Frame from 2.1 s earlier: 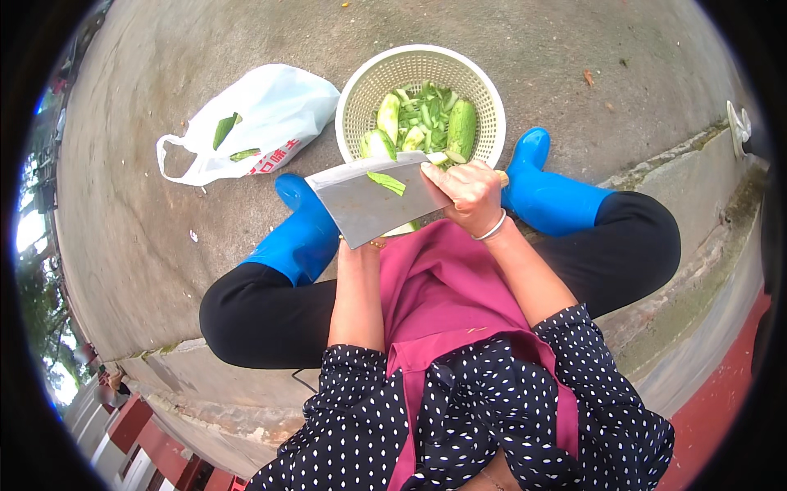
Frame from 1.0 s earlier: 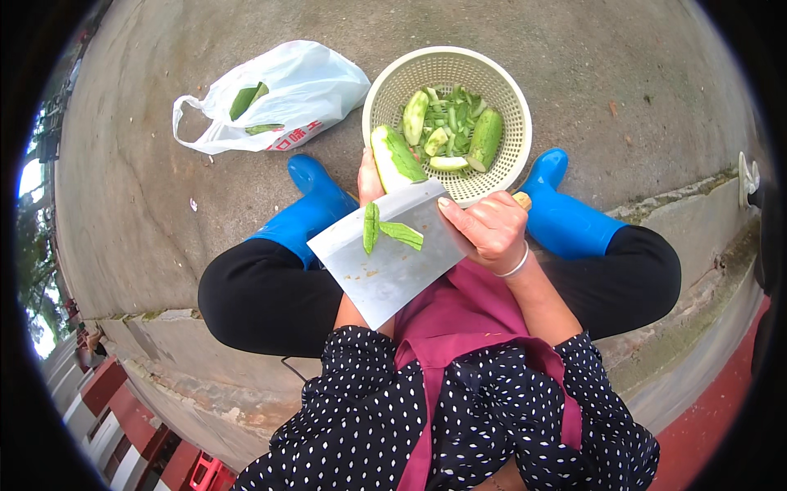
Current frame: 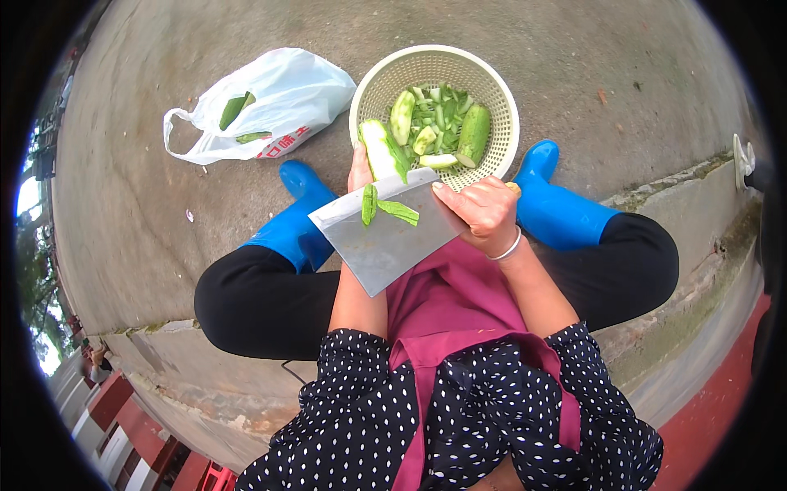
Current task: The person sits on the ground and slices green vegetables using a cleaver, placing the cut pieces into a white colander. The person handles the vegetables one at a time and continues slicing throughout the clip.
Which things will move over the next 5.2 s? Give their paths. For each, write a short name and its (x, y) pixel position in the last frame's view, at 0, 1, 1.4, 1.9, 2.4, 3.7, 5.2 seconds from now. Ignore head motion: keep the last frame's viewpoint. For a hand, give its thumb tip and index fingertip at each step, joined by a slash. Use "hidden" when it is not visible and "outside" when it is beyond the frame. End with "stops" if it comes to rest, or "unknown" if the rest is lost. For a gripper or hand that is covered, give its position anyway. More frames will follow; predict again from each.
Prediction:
steel cleaver: (387, 228) (396, 201) (401, 181) (395, 173) (414, 139) (412, 165) (432, 140)
long partly peeled green gourd: (385, 157) (389, 144) (394, 143) (394, 216) (401, 196) (392, 189) (397, 178)
left hand: (355, 145)/(381, 134) (351, 154)/(375, 145) (352, 161)/(376, 151) (358, 161)/(379, 149) (380, 152)/(399, 145) (360, 148)/(389, 137) (367, 152)/(392, 145)
right hand: (446, 202)/(439, 189) (451, 184)/(446, 175) (454, 175)/(453, 164) (452, 170)/(449, 162) (464, 158)/(463, 156) (459, 176)/(458, 170) (467, 167)/(468, 159)

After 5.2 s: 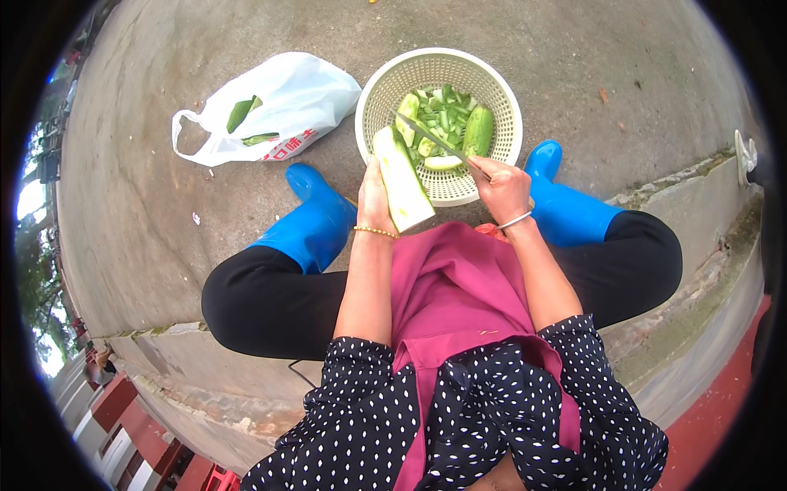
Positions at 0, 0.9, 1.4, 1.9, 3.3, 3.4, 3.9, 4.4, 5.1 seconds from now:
steel cleaver: (435, 141) (399, 225) (384, 257) (392, 233) (400, 198) (400, 198) (394, 197) (404, 177) (388, 257)
long partly peeled green gourd: (402, 179) (390, 152) (389, 161) (391, 155) (392, 152) (392, 152) (393, 146) (411, 211) (381, 152)
left hand: (372, 153)/(396, 146) (351, 145)/(394, 137) (356, 145)/(394, 142) (360, 143)/(395, 140) (368, 150)/(393, 138) (366, 152)/(392, 140) (372, 161)/(397, 149) (382, 159)/(407, 149) (348, 140)/(383, 131)
right hand: (470, 167)/(471, 159) (453, 201)/(449, 191) (443, 220)/(435, 207) (449, 204)/(441, 190) (450, 183)/(445, 175) (451, 183)/(445, 175) (449, 182)/(445, 172) (456, 174)/(451, 163) (447, 214)/(440, 201)

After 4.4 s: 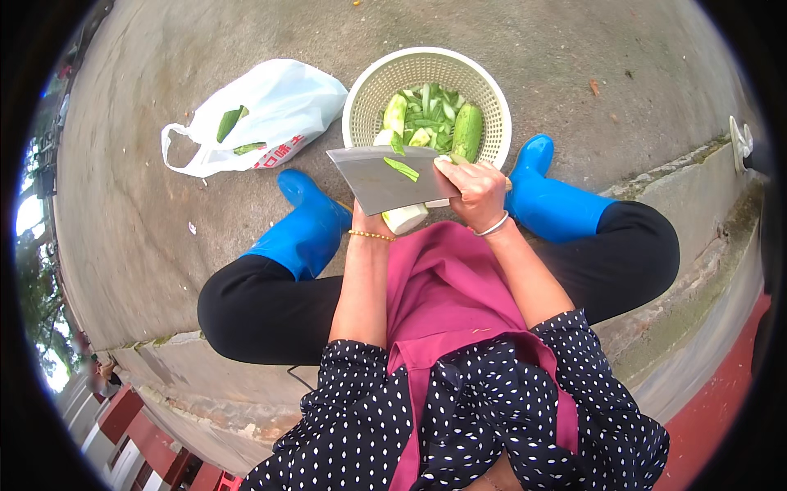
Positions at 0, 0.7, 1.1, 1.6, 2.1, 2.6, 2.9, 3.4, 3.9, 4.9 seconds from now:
steel cleaver: (392, 179) (378, 262) (376, 259) (384, 234) (393, 199) (380, 226) (385, 206) (418, 148) (380, 268) (389, 231)
long partly peeled green gourd: (401, 214) (368, 156) (372, 158) (372, 154) (370, 147) (379, 155) (379, 152) (399, 189) (370, 161) (373, 157)
left hand: (369, 162)/(394, 151) (334, 145)/(369, 134) (336, 145)/(378, 140) (339, 148)/(376, 141) (348, 150)/(377, 141) (352, 149)/(381, 139) (353, 155)/(380, 143) (367, 153)/(395, 146) (328, 147)/(370, 135) (333, 149)/(372, 141)
right hand: (444, 174)/(439, 163) (436, 216)/(427, 203) (435, 219)/(424, 205) (439, 199)/(432, 188) (447, 190)/(441, 180) (436, 196)/(429, 185) (438, 186)/(431, 177) (454, 167)/(453, 166) (435, 216)/(428, 206) (440, 199)/(434, 189)

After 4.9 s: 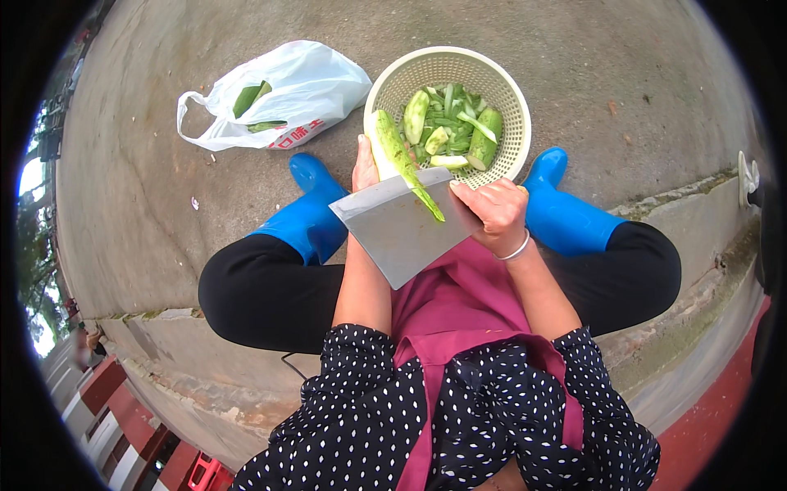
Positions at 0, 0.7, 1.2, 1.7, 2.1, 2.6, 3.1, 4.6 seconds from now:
steel cleaver: (406, 225) (394, 253) (400, 217) (417, 171) (455, 130) (459, 136) (392, 264) (419, 181)
long partly peeled green gourd: (393, 150) (389, 158) (395, 153) (416, 204) (409, 186) (412, 185) (387, 161) (375, 162)
left hand: (354, 136)/(395, 134) (352, 132)/(397, 120) (366, 141)/(401, 133) (383, 153)/(402, 142) (378, 148)/(407, 147) (384, 143)/(419, 143) (346, 138)/(384, 130) (335, 138)/(367, 130)
right hand: (460, 198)/(456, 187) (450, 220)/(444, 205) (455, 199)/(451, 184) (463, 180)/(464, 171) (471, 175)/(471, 171) (481, 170)/(480, 169) (453, 223)/(446, 210) (466, 193)/(467, 185)

